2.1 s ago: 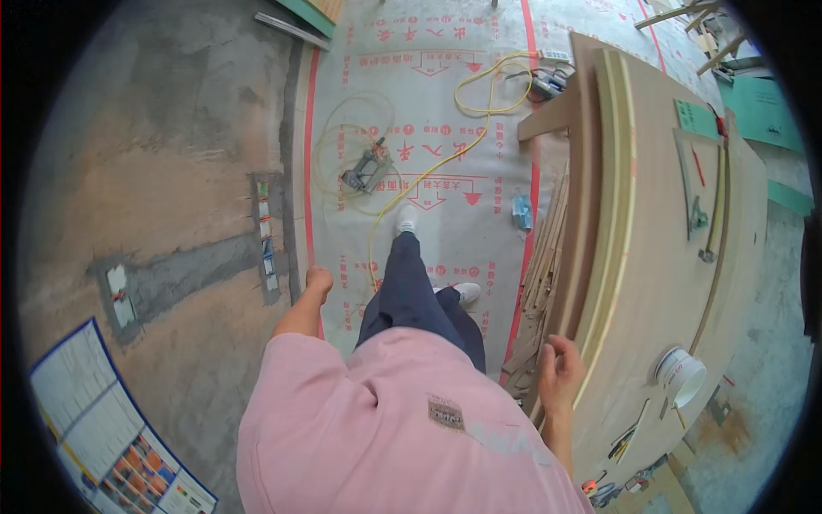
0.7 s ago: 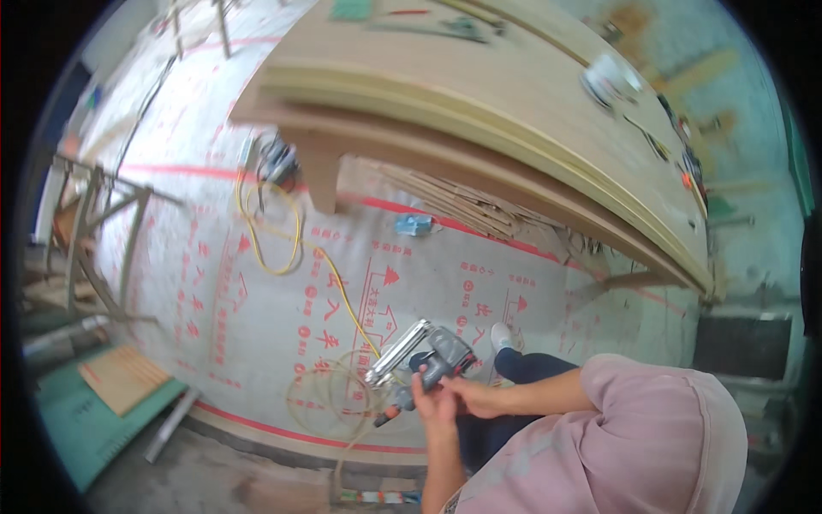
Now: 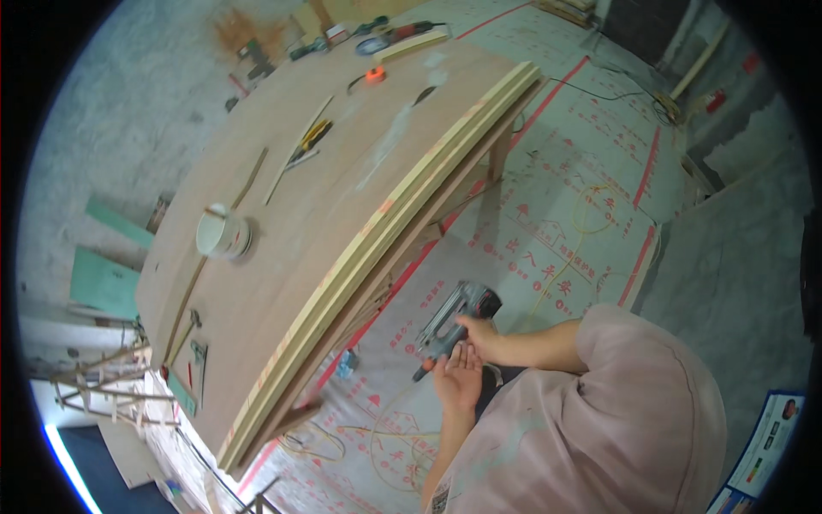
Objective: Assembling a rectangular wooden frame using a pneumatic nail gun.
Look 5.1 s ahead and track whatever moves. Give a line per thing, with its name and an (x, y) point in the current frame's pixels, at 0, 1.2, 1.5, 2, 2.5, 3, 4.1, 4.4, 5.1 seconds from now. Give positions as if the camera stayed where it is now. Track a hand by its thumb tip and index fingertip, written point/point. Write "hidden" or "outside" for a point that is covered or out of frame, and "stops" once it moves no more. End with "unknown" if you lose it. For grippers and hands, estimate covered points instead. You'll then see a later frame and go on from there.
grey pneumatic nail gun: (456, 321) (594, 48) (530, 49) (445, 66) (439, 62) (445, 59) (445, 59) (443, 59) (435, 39)
long plywood strip: (353, 251) (353, 251) (421, 168) (437, 143) (446, 130) (433, 141) (427, 137) (427, 134) (431, 128)
left hand: (441, 356)/(457, 342) (533, 154)/(526, 140) (531, 101)/(517, 85) (527, 104)/(496, 89) (523, 97)/(494, 91) (509, 86)/(486, 80) (452, 123)/(446, 117) stops
right hand: (457, 316)/(454, 321) (590, 64)/(592, 62) (545, 57)/(537, 49) (460, 69)/(447, 65) (456, 69)/(442, 62) (511, 78)/(492, 79) (478, 65)/(462, 58) (457, 65)/(442, 56) (452, 47)/(440, 44)

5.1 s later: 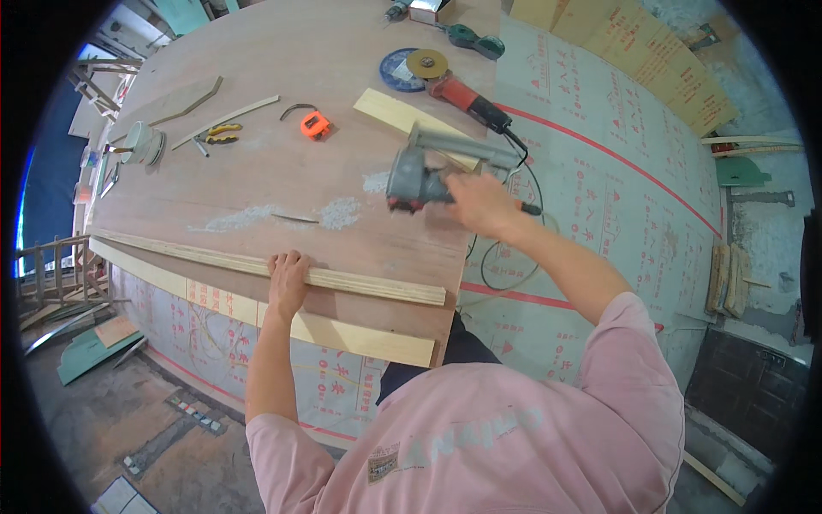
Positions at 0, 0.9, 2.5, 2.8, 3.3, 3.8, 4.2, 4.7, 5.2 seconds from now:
grey pneumatic nail gun: (443, 173) (431, 195) (416, 191) (416, 191) (426, 183) (439, 157) (374, 162) stops
long plywood strip: (263, 266) (264, 270) (241, 232) (246, 203) (276, 199) (280, 206) (277, 198) (282, 197) (275, 192)
left hand: (299, 278)/(308, 263) (300, 284)/(307, 270) (230, 211)/(235, 214) (235, 186)/(237, 190) (235, 183)/(235, 190) (235, 189)/(235, 196) (244, 182)/(237, 196) (244, 182)/(235, 197) (243, 176)/(247, 189)
right hand: (450, 207)/(452, 184) (431, 228)/(438, 206) (431, 269)/(441, 247) (425, 241)/(440, 223) (429, 211)/(444, 203) (452, 192)/(458, 173) (392, 181)/(389, 162) (380, 189)/(382, 165) (416, 208)/(415, 206)

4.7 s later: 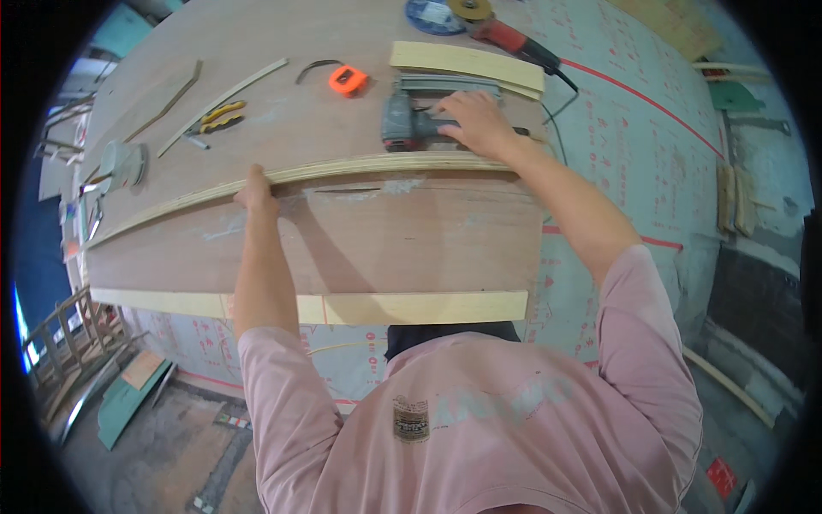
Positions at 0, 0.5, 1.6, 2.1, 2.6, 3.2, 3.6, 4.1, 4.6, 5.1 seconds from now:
long plywood strip: (302, 172) (302, 167) (265, 175) (299, 169) (320, 161) stops
long plywood strip: (308, 308) (308, 308) (278, 295) (313, 298) (315, 300) (308, 300) (315, 296) (314, 293) (315, 288) (333, 299)
short plywood board: (469, 62) (469, 62) (469, 62) (469, 62) (471, 64) (484, 44) (587, 229) (535, 235) (534, 215) (538, 231)
left hand: (261, 165)/(251, 185) (257, 158)/(261, 173) (404, 301)/(414, 281) (404, 308)/(408, 286) (411, 313)/(403, 294) (408, 316)/(398, 291) (406, 309)/(399, 288) (403, 299)/(405, 278) (398, 295)/(401, 276) (468, 298)/(475, 278)
right hand: (443, 140)/(440, 114) (481, 156)/(478, 155) (488, 157)/(480, 137) (474, 172)/(471, 138) (493, 104)/(499, 77) (541, 100)/(547, 71) (572, 273)/(574, 241) (524, 272)/(536, 244) (515, 249)/(531, 221) (521, 287)/(527, 248)

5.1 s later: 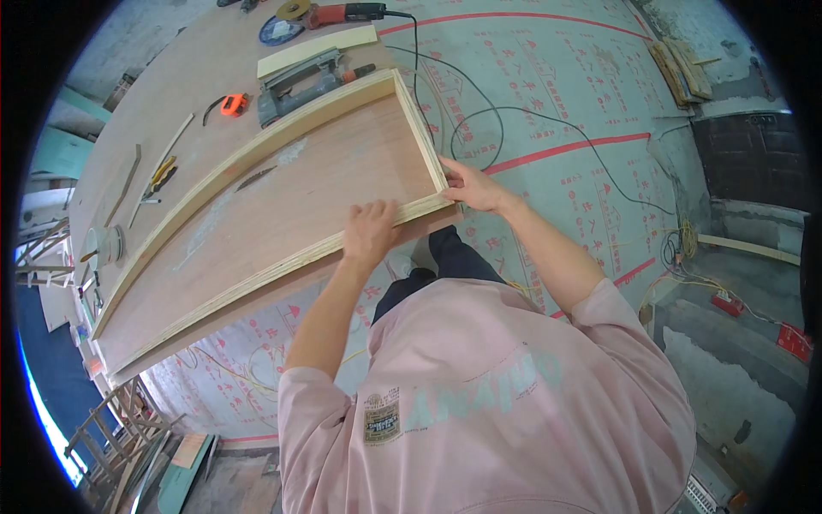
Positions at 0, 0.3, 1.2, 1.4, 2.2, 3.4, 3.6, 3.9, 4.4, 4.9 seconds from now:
grey pneumatic nail gun: (301, 87) (301, 87) (301, 87) (301, 87) (301, 87) (417, 15) (550, 106) (526, 207) (502, 218) (501, 217)
long plywood strip: (272, 274) (276, 269) (287, 265) (291, 264) (271, 270) (272, 266) (286, 260) (297, 258) (311, 253) (310, 254)
left hand: (398, 230)/(393, 207) (438, 213)/(420, 199) (437, 221)/(420, 200) (441, 218)/(428, 192) (442, 216)/(446, 194) (438, 224)/(445, 202) (439, 219)/(446, 197) (441, 215)/(444, 192) (438, 214)/(441, 191) (436, 216)/(427, 184)
right hand: (440, 195)/(431, 159) (444, 198)/(433, 160) (441, 206)/(430, 164) (444, 203)/(431, 162) (429, 116)/(429, 88) (444, 46)/(434, 28) (538, 126)/(542, 120) (527, 221)/(531, 220) (504, 229)/(490, 222) (505, 227)/(491, 222)

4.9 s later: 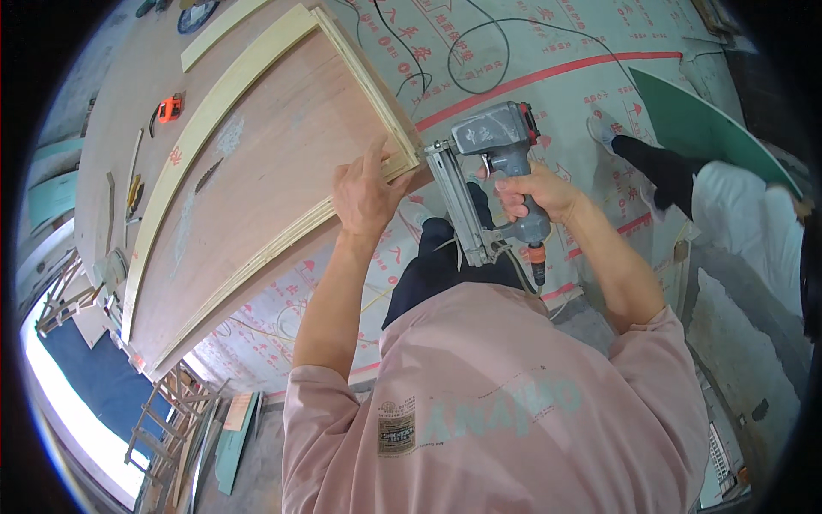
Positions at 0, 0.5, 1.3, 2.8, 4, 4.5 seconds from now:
left hand: (409, 174)/(387, 139) (407, 174)/(408, 161) (405, 173)/(403, 159) (401, 173)/(401, 158) unknown
right hand: (496, 185)/(479, 176) (497, 184)/(479, 175) (497, 182)/(479, 175) (499, 181)/(480, 176) (499, 179)/(482, 177) (508, 173)/(486, 166)

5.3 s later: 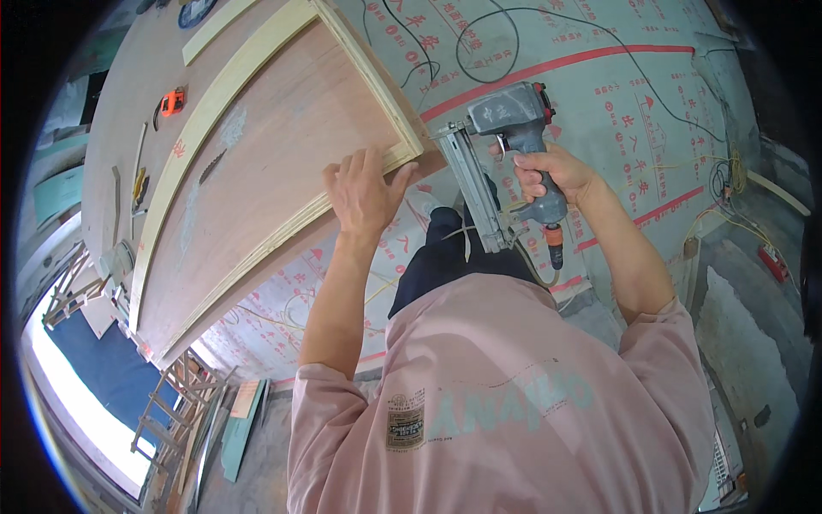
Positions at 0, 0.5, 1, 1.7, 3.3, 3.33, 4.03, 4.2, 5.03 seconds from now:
grey pneumatic nail gun: (501, 157) (491, 157) (494, 156) (495, 150) (542, 149) (539, 155) (495, 209) (484, 206) (478, 184)
long plywood strip: (270, 244) (270, 243) (274, 240) (280, 237) (266, 252) (265, 251) (213, 320) (218, 309) (222, 296)
left hand: (407, 168)/(381, 150) (408, 169)/(386, 158) (407, 167)/(382, 128) (400, 170)/(401, 149) (411, 155)/(412, 115) (413, 154)/(414, 116) (397, 159)/(411, 116) stops
right hand: (515, 160)/(490, 152) (505, 160)/(481, 154) (507, 160)/(483, 152) (506, 157)/(484, 151) (534, 176)/(540, 151) (530, 188)/(536, 158) (486, 238)/(495, 227) (474, 238)/(483, 230) (472, 222)/(481, 214)

